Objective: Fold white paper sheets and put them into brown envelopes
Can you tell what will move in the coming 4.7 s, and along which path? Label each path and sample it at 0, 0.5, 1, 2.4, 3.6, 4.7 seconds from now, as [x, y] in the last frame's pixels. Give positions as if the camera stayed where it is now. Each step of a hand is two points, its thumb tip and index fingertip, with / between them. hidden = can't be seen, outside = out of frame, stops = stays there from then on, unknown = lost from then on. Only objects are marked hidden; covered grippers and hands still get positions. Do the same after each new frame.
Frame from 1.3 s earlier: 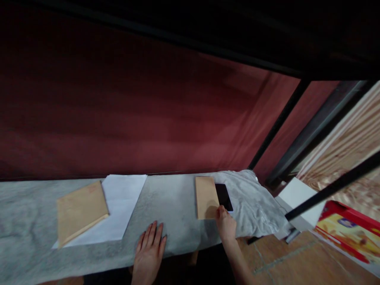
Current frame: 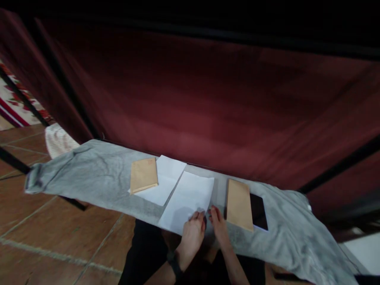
white paper sheet: [189, 203] [200, 203] [199, 198] [197, 199] [199, 200] [198, 204]
left hand: [200, 222]/[205, 218] [195, 220]/[192, 206] [199, 214]/[205, 202] [194, 184]/[192, 176] [195, 193]/[195, 184] [183, 231]/[187, 231]
right hand: [214, 211]/[208, 209] [218, 210]/[217, 201] [203, 205]/[206, 195] [206, 205]/[213, 196] [196, 209]/[199, 197] [213, 243]/[213, 225]

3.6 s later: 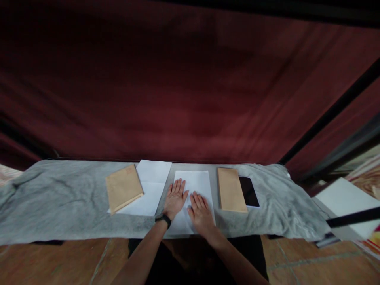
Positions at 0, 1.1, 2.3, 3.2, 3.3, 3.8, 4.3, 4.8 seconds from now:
white paper sheet: [191, 199] [190, 204] [188, 199] [185, 179] [186, 181] [189, 207] [187, 203] [190, 199]
left hand: [187, 192]/[184, 182] [180, 238]/[184, 235] [168, 209]/[167, 196] [157, 194]/[148, 181] [157, 191]/[148, 178] [175, 200]/[168, 191] [166, 203]/[166, 201] [173, 206]/[169, 212]
right hand: [190, 208]/[191, 195] [213, 237]/[210, 219] [210, 209]/[210, 199] [216, 195]/[217, 186] [217, 192]/[219, 181] [211, 196]/[208, 193] [209, 212]/[205, 212] [211, 209]/[210, 200]

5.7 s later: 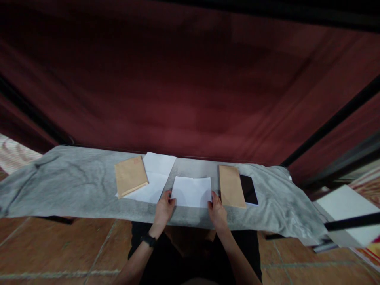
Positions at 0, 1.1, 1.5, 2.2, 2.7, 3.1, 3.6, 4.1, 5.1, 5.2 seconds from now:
left hand: [173, 199]/[173, 193] [186, 204]/[184, 191] [183, 204]/[180, 191] [183, 204]/[180, 191] [189, 198]/[187, 188] [194, 188]/[193, 179] [190, 189]/[193, 179] [191, 188]/[193, 179] [185, 191]/[180, 181] [182, 193]/[178, 182]
right hand: [211, 203]/[211, 193] [195, 204]/[199, 192] [201, 207]/[207, 194] [191, 192]/[193, 182] [198, 191]/[201, 182] [198, 190]/[201, 181] [195, 189]/[195, 181] [200, 190]/[203, 181] [199, 198]/[204, 188] [199, 199]/[204, 187]

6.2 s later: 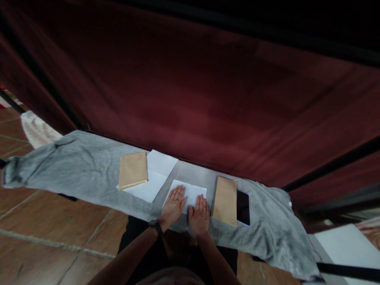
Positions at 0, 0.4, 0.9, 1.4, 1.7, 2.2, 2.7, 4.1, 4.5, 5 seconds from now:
white paper sheet: [188, 197] [188, 198] [187, 198] [189, 198] [187, 199] [197, 184] [203, 180] [186, 200] stops
left hand: [184, 201]/[184, 189] [190, 198]/[191, 188] [191, 199]/[191, 187] [185, 188]/[188, 182] [186, 187]/[188, 182] [190, 180]/[186, 181] [189, 183]/[186, 183] [176, 193]/[179, 188] [200, 203]/[202, 195] [193, 190]/[193, 181]
right hand: [192, 207]/[199, 197] [193, 208]/[199, 197] [186, 226]/[188, 212] [190, 228]/[194, 214] [190, 228]/[194, 213] [204, 215]/[214, 204] [207, 195]/[206, 190] [191, 212]/[193, 200] [189, 215]/[191, 204] [188, 214]/[191, 202]

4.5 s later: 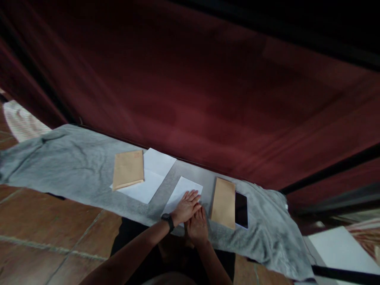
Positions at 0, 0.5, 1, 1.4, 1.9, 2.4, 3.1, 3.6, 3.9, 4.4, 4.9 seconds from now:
left hand: [199, 205]/[200, 197] [191, 191]/[192, 182] [183, 199]/[185, 187] [186, 211]/[189, 199] [186, 212]/[189, 198] [186, 211]/[188, 199] [193, 213]/[196, 201] [173, 207]/[174, 195] [173, 217]/[177, 203] [168, 219]/[178, 213] [170, 216]/[175, 215]
right hand: [186, 217]/[188, 206] [186, 216]/[189, 203] [189, 214]/[190, 203] [194, 199]/[197, 190] [193, 203]/[198, 193] [188, 230]/[192, 215] [187, 231]/[192, 216] [189, 231]/[192, 216] [189, 231]/[192, 216] [190, 229]/[190, 216] [193, 228]/[191, 215]

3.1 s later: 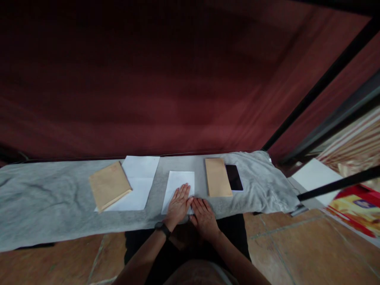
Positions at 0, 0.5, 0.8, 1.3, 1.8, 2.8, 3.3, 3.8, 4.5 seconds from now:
left hand: [191, 199]/[191, 188] [170, 203]/[167, 191] [173, 210]/[173, 197] [169, 214]/[177, 205] [169, 211]/[175, 208] [165, 200]/[166, 197] [166, 198]/[165, 192] [166, 198]/[166, 192] [166, 198]/[168, 191]
right hand: [190, 216]/[191, 202] [192, 216]/[191, 202] [192, 216]/[190, 202] [193, 214]/[189, 202] [196, 212]/[190, 202] [195, 196]/[192, 195] [194, 194]/[194, 186] [194, 194]/[194, 186] [185, 207]/[186, 193]

